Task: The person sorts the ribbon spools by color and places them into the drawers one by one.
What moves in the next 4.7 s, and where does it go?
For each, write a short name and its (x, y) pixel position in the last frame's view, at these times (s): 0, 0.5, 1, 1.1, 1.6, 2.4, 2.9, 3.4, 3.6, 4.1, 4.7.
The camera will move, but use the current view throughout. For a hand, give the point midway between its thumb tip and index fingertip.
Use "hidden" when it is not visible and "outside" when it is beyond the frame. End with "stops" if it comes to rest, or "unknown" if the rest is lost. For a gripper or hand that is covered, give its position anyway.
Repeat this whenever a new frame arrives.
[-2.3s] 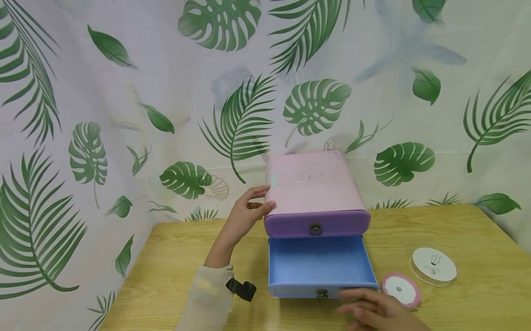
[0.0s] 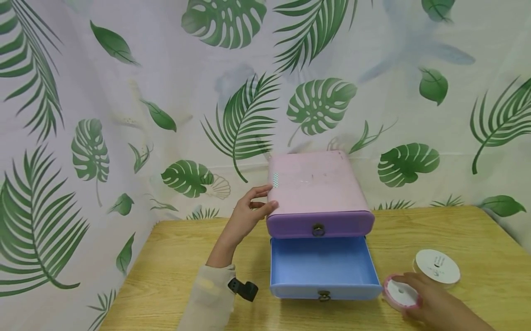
pink ribbon spool: (401, 291) (402, 289) (408, 278) (410, 276) (409, 272) (374, 270) (354, 268) (336, 263) (324, 262) (316, 262) (315, 261)
right hand: (391, 285) (395, 282) (402, 274) (402, 273) (401, 270) (371, 269) (352, 268) (335, 263) (325, 263) (317, 260) (317, 259)

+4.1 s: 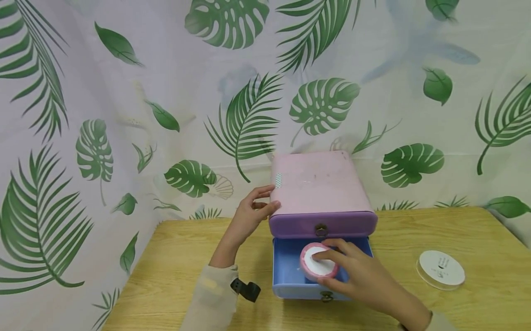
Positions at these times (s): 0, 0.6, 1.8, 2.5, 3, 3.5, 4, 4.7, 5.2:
pink ribbon spool: (319, 262) (318, 262) (325, 272) stops
right hand: (320, 261) (319, 259) (332, 268) (360, 289) (351, 297) (349, 298) (342, 298) (327, 296) (323, 282)

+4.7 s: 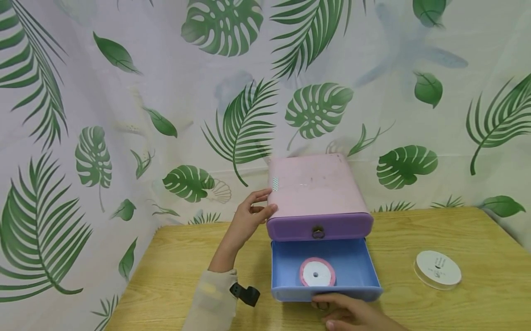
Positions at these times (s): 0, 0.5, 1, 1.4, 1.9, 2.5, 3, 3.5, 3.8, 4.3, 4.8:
blue plastic drawer: (324, 272) (322, 269) (321, 263) (320, 258) (319, 251) (318, 247) stops
right hand: (325, 298) (321, 284) (319, 269) (317, 259) (315, 250) (315, 244) (315, 245) (320, 254) (325, 257) stops

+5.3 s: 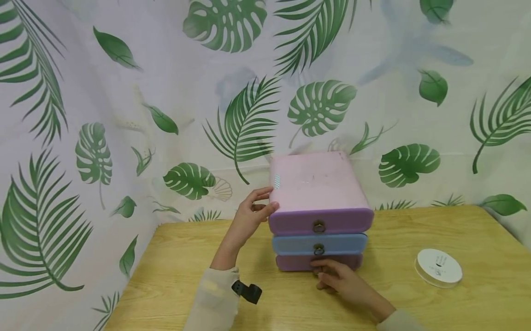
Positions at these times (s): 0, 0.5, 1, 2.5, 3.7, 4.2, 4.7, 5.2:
purple plastic drawer: (318, 263) (318, 263) (318, 263) (322, 276) (325, 288) stops
right hand: (318, 259) (317, 259) (317, 260) (321, 282) (327, 310) (337, 314) (375, 295) (411, 250)

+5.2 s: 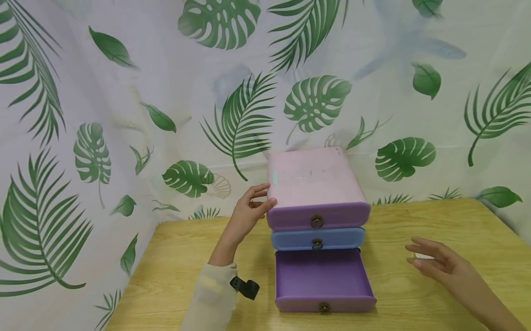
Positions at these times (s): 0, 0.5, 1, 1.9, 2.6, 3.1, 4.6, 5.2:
white ribbon spool: (430, 258) (430, 258) (432, 258) (431, 259) (416, 255) (391, 260) (325, 273) (326, 281)
right hand: (407, 243) (416, 235) (414, 244) (418, 247) (403, 247) (382, 251) (320, 268) (320, 268)

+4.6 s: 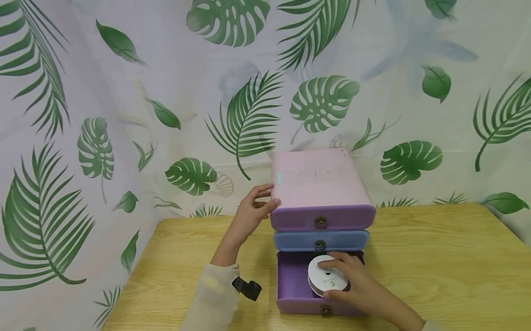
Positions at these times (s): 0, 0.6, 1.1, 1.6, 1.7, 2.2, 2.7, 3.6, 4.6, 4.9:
right hand: (323, 270) (323, 270) (331, 269) (353, 279) (357, 286) (361, 312) (348, 312) (335, 311) (322, 305) (319, 306)

